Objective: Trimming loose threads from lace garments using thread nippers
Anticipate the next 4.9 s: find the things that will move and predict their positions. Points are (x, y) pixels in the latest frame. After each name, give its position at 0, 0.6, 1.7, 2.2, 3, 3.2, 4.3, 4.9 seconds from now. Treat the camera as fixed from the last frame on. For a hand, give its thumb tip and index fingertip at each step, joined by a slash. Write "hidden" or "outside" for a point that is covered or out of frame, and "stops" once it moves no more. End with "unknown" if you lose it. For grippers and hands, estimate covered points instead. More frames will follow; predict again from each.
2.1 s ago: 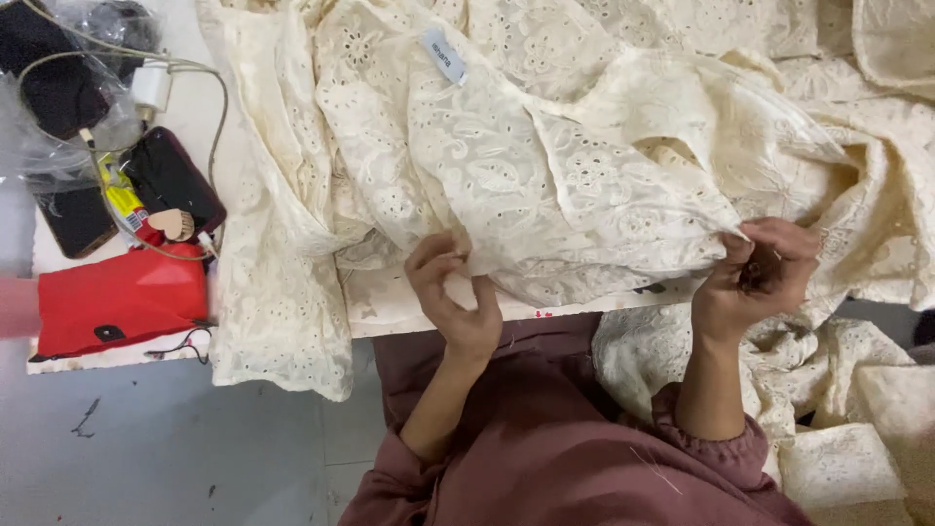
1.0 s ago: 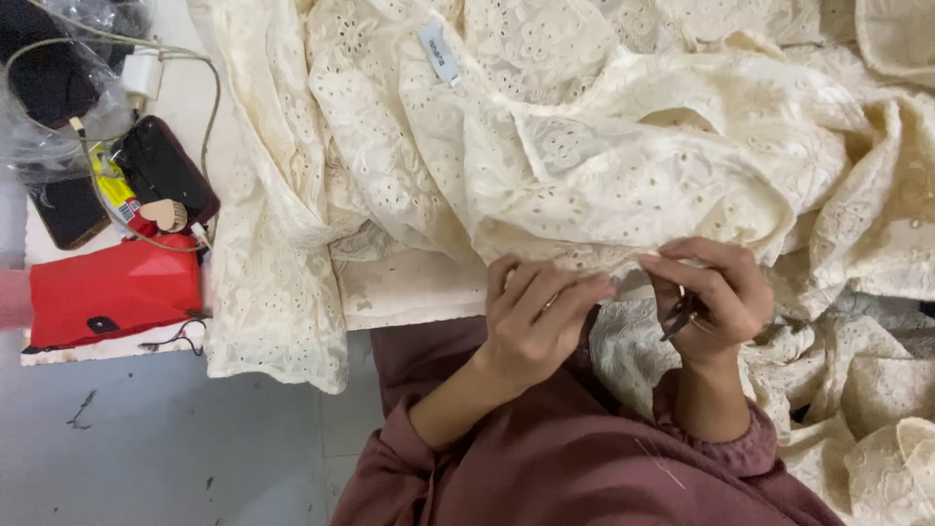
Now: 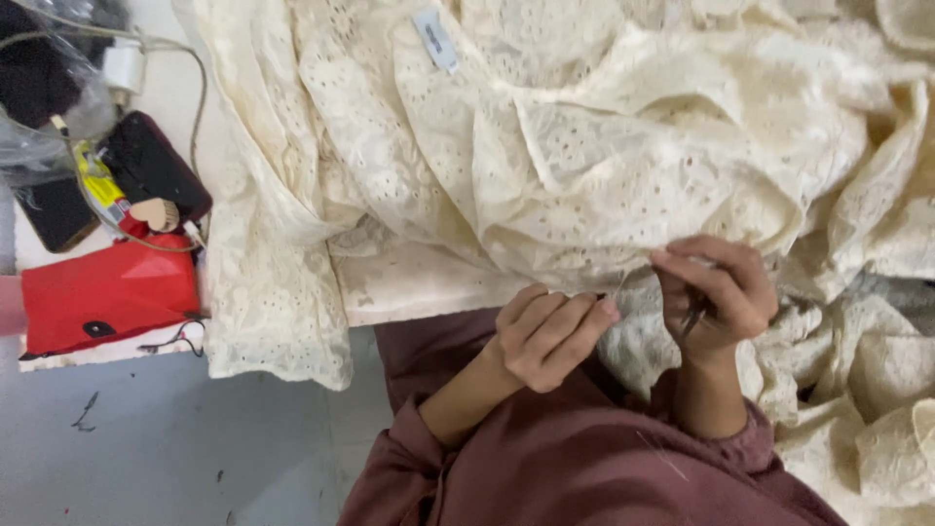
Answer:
cream lace garment: (562, 161) (561, 173) (572, 176) (571, 174) (573, 180) (576, 179) (580, 174) (605, 153)
black thread nippers: (692, 310) (605, 309) (697, 339) (688, 345) (617, 334) (616, 333) (632, 320) (578, 253)
left hand: (616, 308)/(611, 307) (597, 334)/(595, 334) (600, 316)/(598, 306) (590, 323)/(601, 307) (589, 326)/(604, 334) (590, 328)/(606, 336) (590, 332)/(603, 344) (386, 238)/(346, 204)
right hand: (657, 265)/(658, 261) (620, 308)/(595, 307) (691, 306)/(672, 304) (685, 302)/(672, 298) (622, 327)/(606, 322) (627, 331)/(609, 344) (652, 343)/(631, 333) (909, 207)/(903, 229)

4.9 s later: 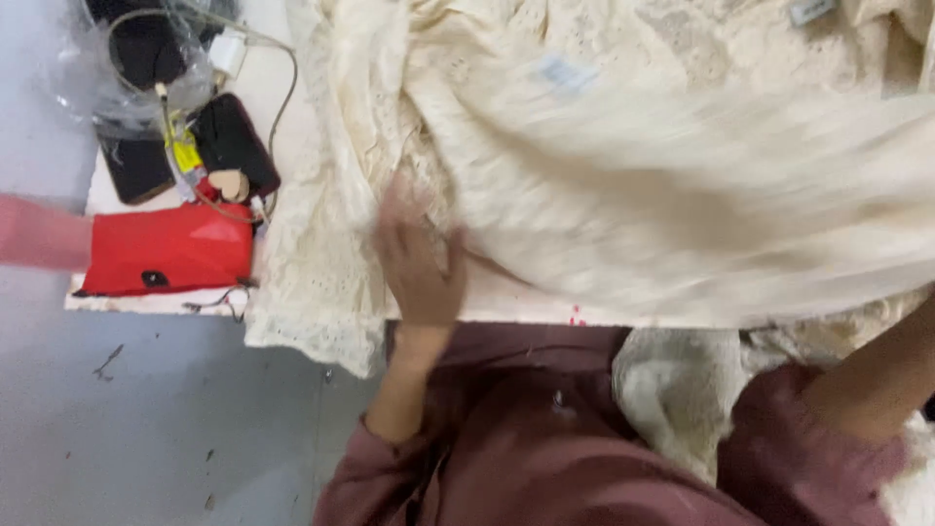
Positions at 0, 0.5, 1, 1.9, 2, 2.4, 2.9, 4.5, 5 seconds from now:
cream lace garment: (643, 197) (580, 152) (557, 160) (579, 196) (576, 200) (561, 215) (546, 232) (551, 238) (554, 235)
black thread nippers: (619, 278) (588, 232) (643, 146) (795, 245) (759, 263) (639, 325) (550, 349) (722, 381) (638, 307)
left hand: (453, 232)/(423, 196) (379, 98)/(394, 99) (348, 116)/(372, 112) (535, 257)/(527, 267) (536, 263)/(533, 270) (520, 324)/(506, 328) (518, 355)/(517, 355) (486, 290)/(501, 298) (469, 281)/(465, 281)
right hand: (934, 289)/(927, 309) (603, 232)/(576, 218) (632, 153)/(624, 134) (742, 210)/(759, 179) (687, 320)/(683, 264) (600, 277)/(593, 271) (560, 341)/(560, 369) (626, 349)/(661, 304) (617, 301)/(652, 253)

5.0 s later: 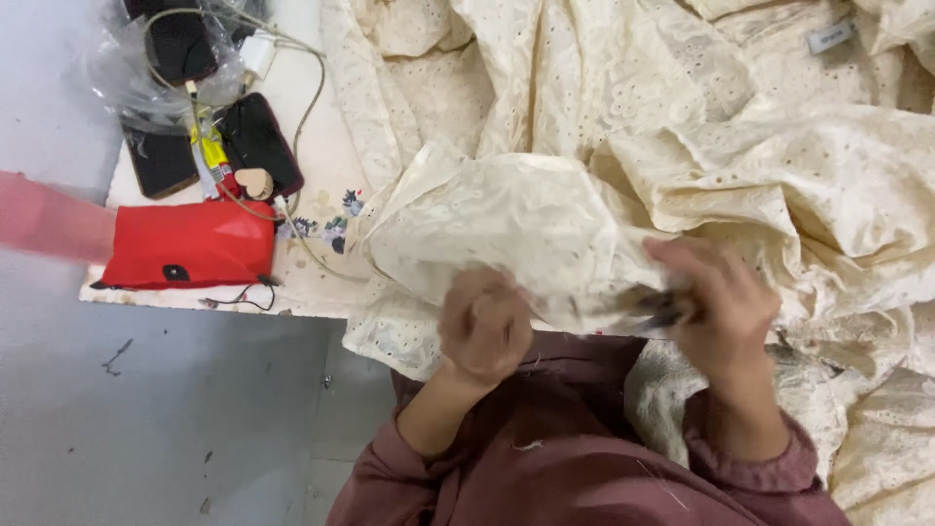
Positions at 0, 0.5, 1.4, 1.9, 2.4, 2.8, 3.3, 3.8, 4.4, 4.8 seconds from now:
cream lace garment: (584, 234) (625, 234) (605, 261) (634, 167) (655, 99) (653, 95) (657, 131) (668, 132) (679, 120) (645, 139)
black thread nippers: (665, 307) outside (655, 160) (832, 123) outside outside outside outside outside outside
left hand: (497, 276)/(498, 274) (549, 306)/(560, 252) (530, 256)/(513, 231) (675, 262)/(612, 131) outside (289, 44)/(297, 15) (535, 138)/(555, 129) (809, 266)/(819, 269) (515, 193)/(554, 159) (519, 198)/(512, 194)
right hand: (643, 301)/(680, 254) (834, 130)/(833, 113) (631, 192)/(633, 166) unknown

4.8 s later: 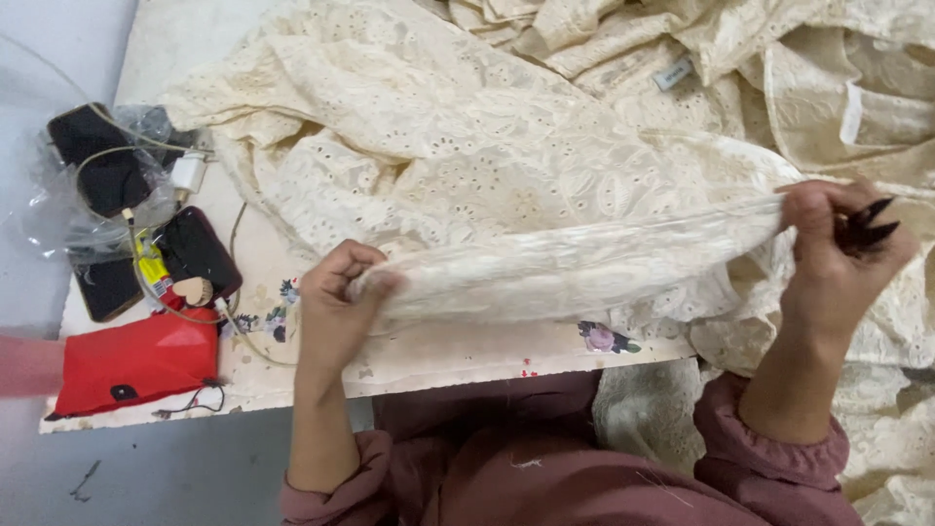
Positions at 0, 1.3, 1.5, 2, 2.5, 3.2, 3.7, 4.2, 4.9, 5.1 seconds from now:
cream lace garment: (497, 205) (458, 224) (457, 220) (513, 203) (470, 210) (501, 209) (504, 248) (500, 240) (492, 240) (508, 236)
black thread nippers: (865, 228) (537, 283) (627, 244) hidden hidden (561, 287) (556, 314) (541, 322) (580, 330) (577, 345)
left hand: (400, 274)/(391, 273) (379, 329)/(393, 321) (350, 276)/(347, 268) (256, 259)/(247, 245) (372, 293)/(355, 287) (472, 328)/(467, 317) (483, 344)/(474, 336) (503, 341)/(484, 330) (491, 343)/(501, 348) (501, 339)/(510, 321)
right hand: (805, 178)/(789, 197) (488, 298)/(464, 224) (572, 238)/(567, 239) unknown

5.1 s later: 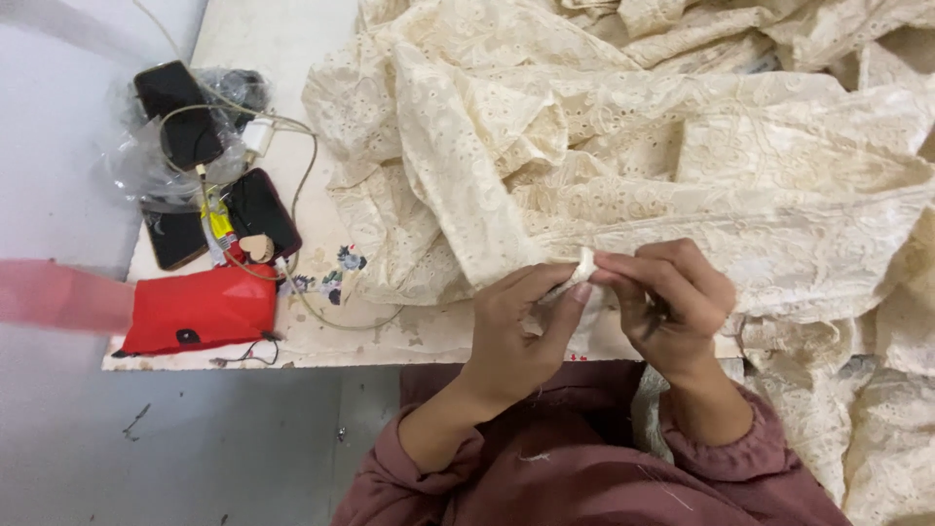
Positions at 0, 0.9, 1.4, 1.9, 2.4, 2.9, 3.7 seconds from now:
cream lace garment: (599, 190) (595, 188) (593, 189) (620, 200) (634, 205) (637, 201) (654, 174)
black thread nippers: (656, 304) (710, 298) (640, 303) (913, 223) outside outside outside
left hand: (584, 288)/(594, 272) (580, 314)/(603, 319) (590, 317)/(599, 315) (507, 217)/(496, 250) (382, 238)/(396, 240) (368, 186)/(392, 152) (560, 194)/(555, 174)
right hand: (601, 274)/(607, 260) (717, 345)/(697, 283) (633, 313)/(643, 294) (847, 191)/(845, 228) outside outside outside

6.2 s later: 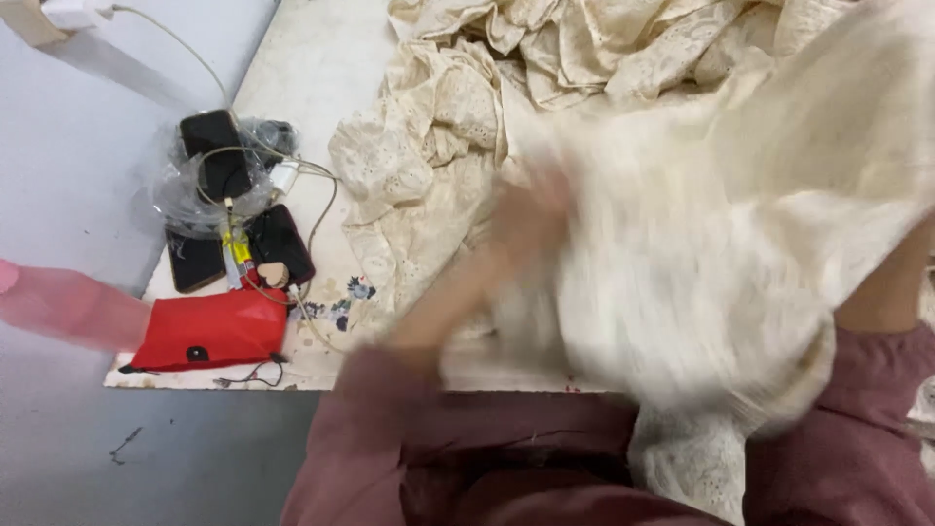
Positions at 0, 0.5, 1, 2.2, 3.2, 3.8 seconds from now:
cream lace garment: (672, 241) (529, 212) (531, 222) (543, 246) (541, 244) (548, 248)
black thread nippers: hidden (820, 235) hidden (776, 275) (803, 283) (796, 205)
left hand: (559, 204)/(550, 210) (403, 237)/(394, 220) (435, 309)/(432, 332) (423, 270)/(428, 276) (509, 302)/(481, 294) (465, 281)/(467, 302)

